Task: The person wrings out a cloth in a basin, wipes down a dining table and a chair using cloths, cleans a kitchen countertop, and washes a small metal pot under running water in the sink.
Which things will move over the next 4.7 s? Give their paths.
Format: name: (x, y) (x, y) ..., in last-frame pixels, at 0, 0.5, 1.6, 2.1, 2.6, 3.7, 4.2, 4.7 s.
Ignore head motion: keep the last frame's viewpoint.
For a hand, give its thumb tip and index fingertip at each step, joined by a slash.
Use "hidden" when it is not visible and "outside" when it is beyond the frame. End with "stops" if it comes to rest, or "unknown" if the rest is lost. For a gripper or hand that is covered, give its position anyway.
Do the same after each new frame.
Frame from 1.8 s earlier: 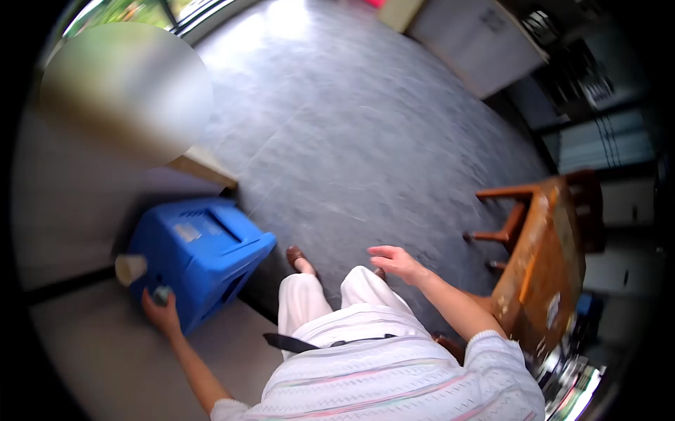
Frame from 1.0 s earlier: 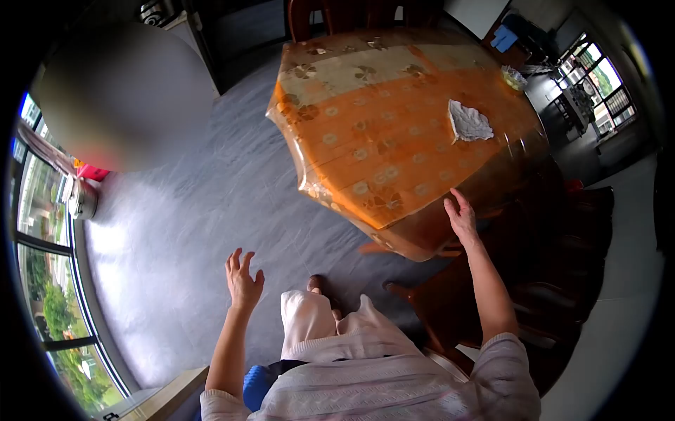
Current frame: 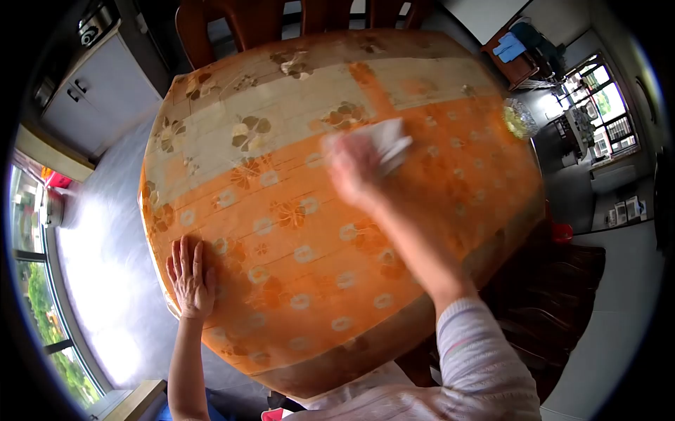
white cloth: (374, 147) (470, 212) (527, 171) (480, 87) (407, 42) (461, 62) (357, 44) (419, 55)
left hand: (208, 270)/(198, 244) (207, 268)/(196, 244) (341, 196)/(335, 172) (376, 179)/(361, 157) stops
right hand: (341, 166)/(345, 153) (438, 221)/(447, 203) (516, 171)/(517, 161) (465, 76)/(468, 72) (391, 42)/(389, 43) (449, 61)/(449, 56) (344, 49)/(346, 43) (400, 61)/(400, 60)

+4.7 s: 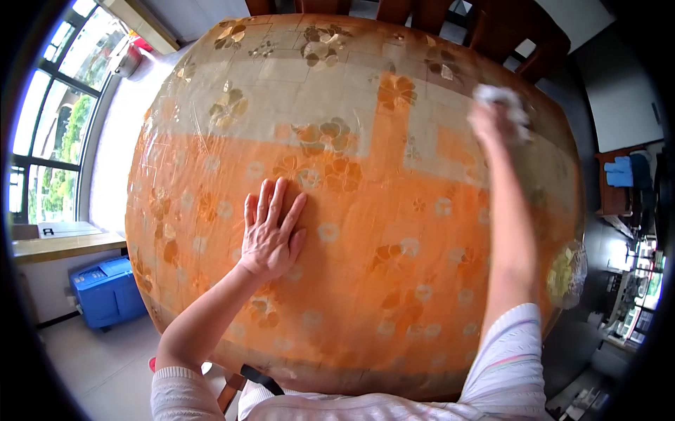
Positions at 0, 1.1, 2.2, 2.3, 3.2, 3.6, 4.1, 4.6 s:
white cloth: (503, 112) (330, 248) (149, 197) (154, 171) (212, 27) outside outside outside
left hand: (299, 232)/(301, 197) (135, 226)/(124, 212) (131, 248)/(136, 222) (130, 247)/(134, 218) (115, 129)/(117, 130) (201, 9)/(205, 9) outside outside
right hand: (470, 105)/(475, 104) (285, 271)/(281, 249) (124, 214)/(123, 198) (127, 186)/(127, 171) (201, 0)/(201, 4) outside outside outside

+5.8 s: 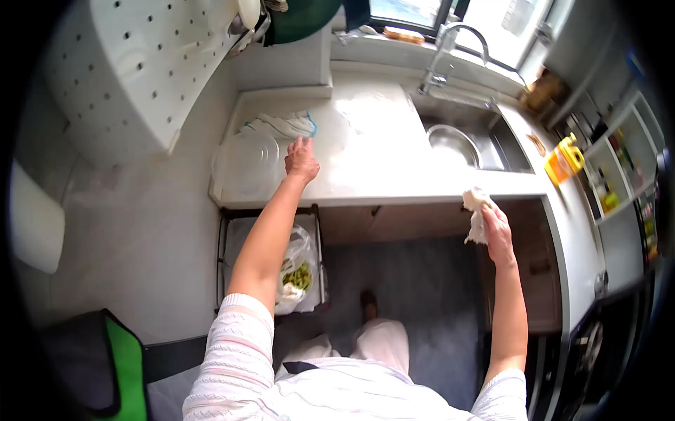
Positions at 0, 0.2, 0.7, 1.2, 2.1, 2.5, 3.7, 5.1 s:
white cloth: (478, 214) (430, 153) (417, 152) (417, 152) hidden hidden hidden hidden
white cloth with blue trim: (281, 125) (282, 124) (371, 117) (350, 183) (160, 413) (103, 363) (51, 315) (49, 327)
left hand: (310, 157)/(310, 140) (304, 142)/(301, 128) (350, 99)/(352, 99) (338, 190)/(341, 187) (169, 406)/(165, 400) (117, 368)/(110, 365) (58, 334)/(58, 341) (54, 331)/(55, 339)
right hand: (480, 209)/(471, 202) (428, 165)/(430, 146) (389, 127)/(386, 116) (363, 154)/(358, 162) (157, 393)/(168, 403) (106, 358)/(112, 359) (57, 320)/(55, 324) (53, 318)/(55, 326)

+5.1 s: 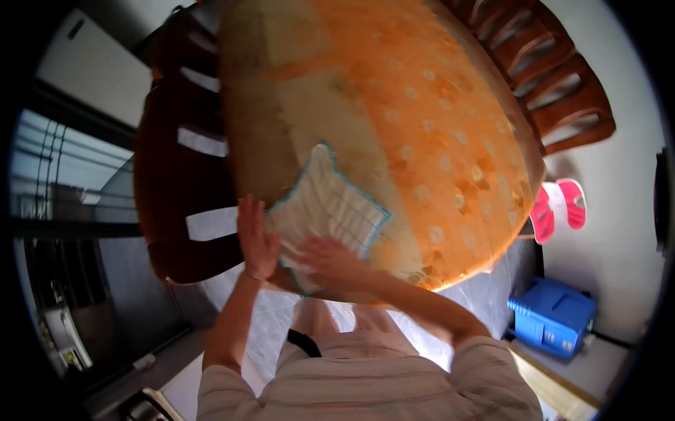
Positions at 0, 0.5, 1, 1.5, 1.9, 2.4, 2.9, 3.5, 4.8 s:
white cloth with blue trim: (327, 216) (277, 157) (237, 70) (245, 152) (301, 273) (363, 241) (391, 225) (499, 103) (442, 40)
left hand: (288, 233)/(275, 206) (309, 166)/(306, 141) (240, 51)/(233, 45) (253, 145)/(237, 134) (353, 275)/(336, 255) (294, 242)/(281, 226) (297, 241)/(282, 224) (287, 240)/(272, 224) (467, 153)/(450, 137)
right hand: (319, 268)/(307, 245) (410, 209)/(420, 182) stops

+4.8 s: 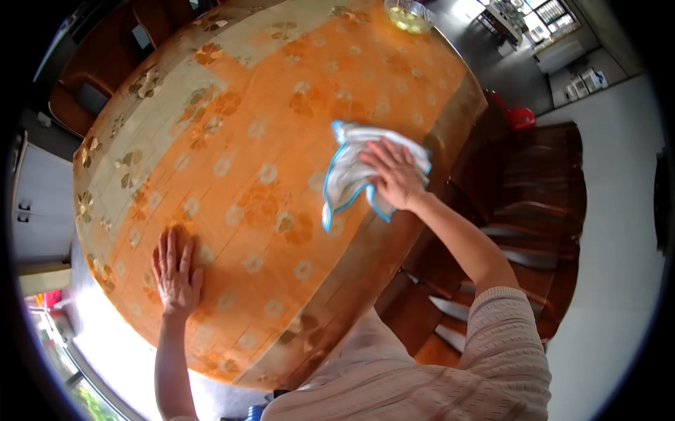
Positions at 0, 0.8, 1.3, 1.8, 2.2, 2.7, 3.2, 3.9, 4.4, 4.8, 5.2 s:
white cloth with blue trim: (374, 168) (380, 133) (322, 10) (289, 7) (234, 7) outside (264, 11) (443, 63) (445, 92) (335, 211) (347, 164)
left hand: (195, 271)/(188, 240) (225, 160)/(211, 140) (237, 142)/(219, 121) unknown
right hand: (372, 179)/(364, 156) (388, 160)/(374, 140) (302, 26)/(302, 20) (296, 12)/(288, 6) (222, 16)/(225, 13) outside (257, 23)/(259, 19) (445, 68)/(443, 57) (429, 95)/(437, 82) (341, 251)/(322, 237) (406, 110)/(399, 103)

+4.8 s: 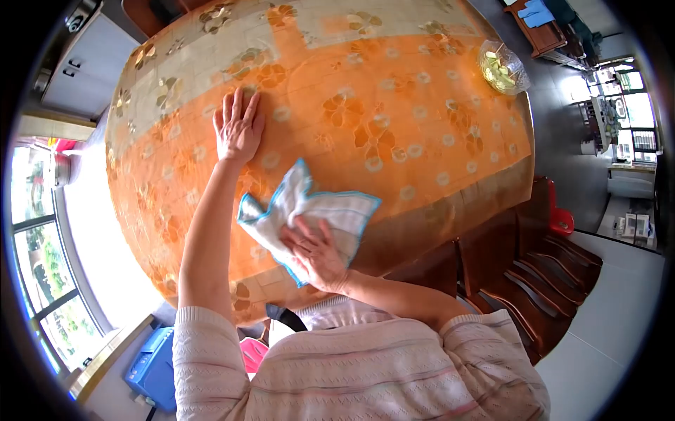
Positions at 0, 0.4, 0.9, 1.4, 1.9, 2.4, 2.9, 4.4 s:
white cloth with blue trim: (309, 223) (335, 193) (168, 172) (353, 149) (120, 163) (213, 280) (232, 209) (127, 218)
left hand: (259, 115)/(254, 95) (290, 177)/(290, 159) (182, 168)/(167, 154) (386, 177)/(390, 145) (131, 147)/(120, 144) (238, 265)/(210, 253) (243, 215)/(234, 192) (132, 219)/(127, 200)
right hand: (293, 258)/(285, 239) (430, 168)/(432, 155) (422, 172)/(436, 151) (423, 172)/(436, 152) (424, 172)/(435, 151) (424, 170)/(436, 151) (423, 171)/(435, 151) (384, 188)/(399, 170)

